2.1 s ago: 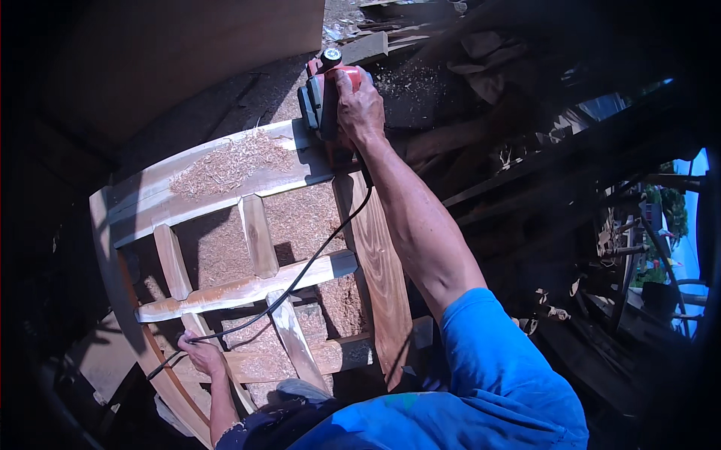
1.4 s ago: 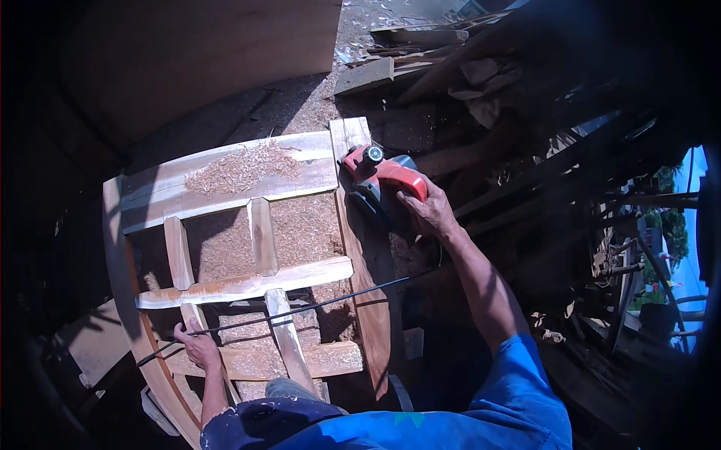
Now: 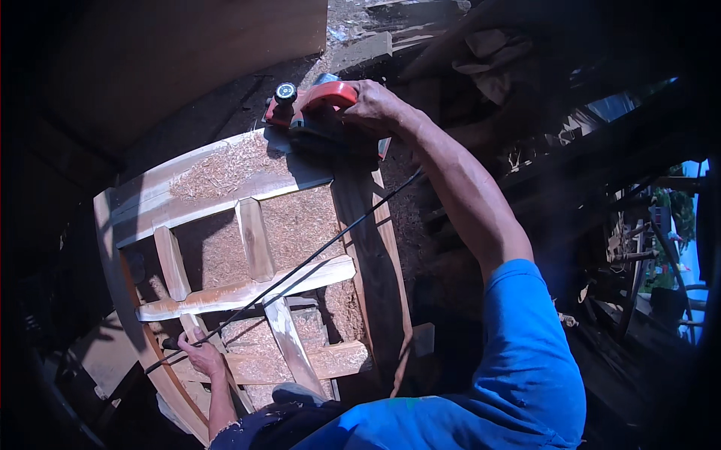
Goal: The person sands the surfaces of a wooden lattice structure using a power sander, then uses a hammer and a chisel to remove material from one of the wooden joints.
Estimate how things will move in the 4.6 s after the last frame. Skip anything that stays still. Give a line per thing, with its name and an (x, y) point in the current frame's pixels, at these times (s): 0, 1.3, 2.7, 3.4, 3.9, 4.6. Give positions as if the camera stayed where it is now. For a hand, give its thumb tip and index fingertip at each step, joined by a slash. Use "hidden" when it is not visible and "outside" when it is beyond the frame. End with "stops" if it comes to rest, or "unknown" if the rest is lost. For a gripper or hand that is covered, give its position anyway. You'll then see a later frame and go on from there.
red and dark grey electric planer (power sander): (319, 117) (350, 132) (340, 128) (353, 147) (363, 160) (346, 176)
left hand: (193, 329)/(182, 334) (191, 331)/(183, 338) (188, 315)/(183, 321) (185, 307)/(181, 314) (185, 329)/(183, 335) (191, 331)/(188, 336)
right hand: (346, 119)/(337, 102) (387, 137)/(375, 126) (358, 136)/(345, 121) (368, 160)/(352, 137) (382, 172)/(368, 152) (372, 195)/(362, 165)

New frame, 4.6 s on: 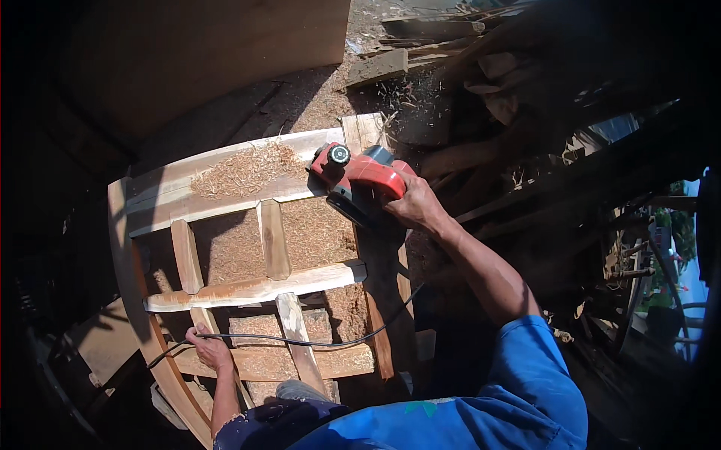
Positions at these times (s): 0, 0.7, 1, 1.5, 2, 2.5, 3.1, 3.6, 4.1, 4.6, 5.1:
red and dark grey electric planer (power sander): (363, 183) (405, 222) (389, 207) (368, 172) (402, 235) (393, 221) (395, 215) (393, 212) (388, 195) (366, 159) (360, 145)
left hand: (198, 325)/(195, 330) (194, 325)/(191, 331) (193, 326)/(189, 331) (190, 324)/(185, 328) (205, 325)/(192, 310) (340, 128)/(331, 131) (333, 125)/(328, 128) (338, 124)/(330, 126) (267, 118)/(254, 130) (244, 130)/(240, 146) (241, 129)/(237, 149)
right hand: (386, 202)/(378, 174) (418, 246)/(428, 214) (399, 232)/(408, 198) (362, 190)/(373, 154) (406, 266)/(425, 235) (407, 246)/(426, 218) (406, 240)/(420, 216) (403, 238)/(421, 211) (399, 216)/(413, 189) (392, 159)/(397, 149) (382, 140)/(390, 128)

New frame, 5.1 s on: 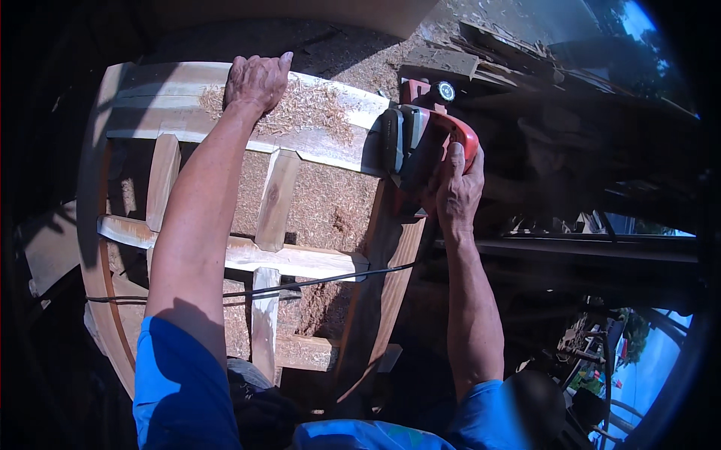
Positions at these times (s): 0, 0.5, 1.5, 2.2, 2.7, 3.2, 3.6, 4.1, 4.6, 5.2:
red and dark grey electric planer (power sander): (424, 137) (412, 234) (430, 212) (435, 127) (437, 165) (414, 232) (407, 184) (402, 113) (423, 234) (435, 149)
right hand: (455, 146)/(460, 135) (427, 271)/(443, 247) (435, 237)/(458, 217) (432, 129)/(456, 117) (439, 180)/(462, 164) (414, 264)/(437, 242) (417, 208)/(437, 188) (409, 115)/(427, 104) (425, 263)/(444, 247) (442, 160)/(460, 154)

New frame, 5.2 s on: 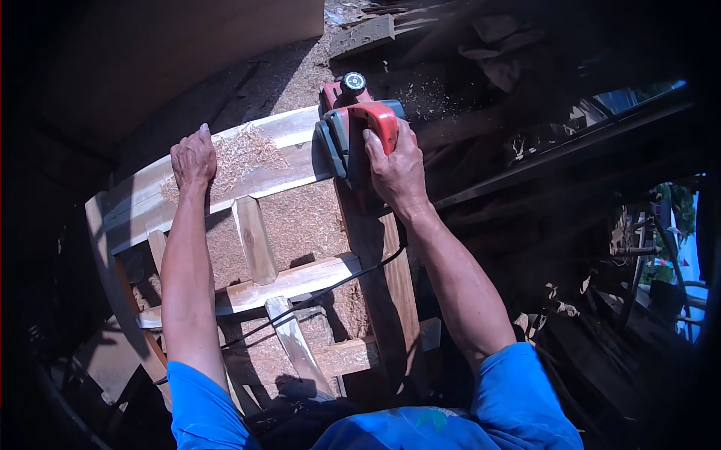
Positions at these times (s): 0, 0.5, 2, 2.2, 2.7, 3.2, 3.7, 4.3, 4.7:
red and dark grey electric planer (power sander): (358, 128) (356, 78) (368, 92) (381, 132) (418, 281) (405, 287) (377, 251) (403, 283) (400, 317)
left hand: (204, 127)/(203, 139) (208, 124)/(205, 138) (207, 124)/(204, 141) (202, 124)/(200, 140) (202, 260)/(191, 235) (296, 351)/(280, 335) (300, 344)/(285, 328) stops
right hand: (368, 135)/(387, 118) (351, 67)/(362, 66) (378, 80)/(395, 77) (393, 132)/(411, 115) (438, 316)/(450, 285) (427, 327)/(435, 297) (397, 285)/(405, 246) (422, 321)/(433, 288) (418, 355)/(426, 329)

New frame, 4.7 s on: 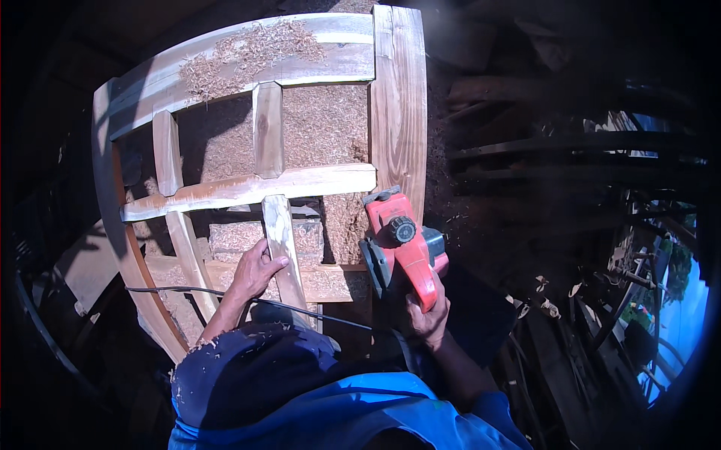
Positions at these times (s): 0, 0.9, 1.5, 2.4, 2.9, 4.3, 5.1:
red and dark grey electric planer (power sander): (402, 250) (407, 177) (388, 313) (386, 220) (396, 194) (391, 27) (451, 214)
left hand: (285, 261)/(276, 245) (284, 258)/(277, 242) (282, 265)/(281, 246) (283, 262)/(282, 247) (286, 261)/(286, 243) (271, 183)/(248, 164) (276, 172)/(257, 180)
right hand: (411, 297)/(426, 270) (420, 211)/(434, 184) (389, 327)/(408, 295) (391, 266)/(410, 229) (405, 234)/(419, 203) outside/(405, 17) (468, 237)/(473, 228)

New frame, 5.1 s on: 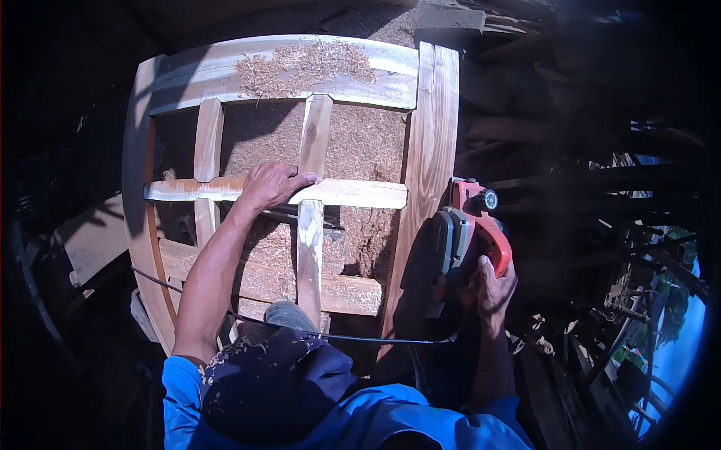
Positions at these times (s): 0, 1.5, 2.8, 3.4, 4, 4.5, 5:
red and dark grey electric planer (power sander): (470, 236) (370, 259) (385, 264) (396, 270) (397, 270) (393, 271) (411, 283)
left hand: (314, 179)/(292, 185) (216, 173)/(206, 171) (221, 200)/(208, 172) (188, 137)/(178, 126) (159, 125)/(157, 100) (165, 119)/(164, 88) (160, 118)/(164, 87)
right hand: (484, 257)/(488, 251) (387, 295)/(398, 272) (401, 295)/(411, 275) (411, 299)/(420, 283) (410, 303)/(421, 287) (405, 306)/(418, 290) (418, 316)/(427, 304)

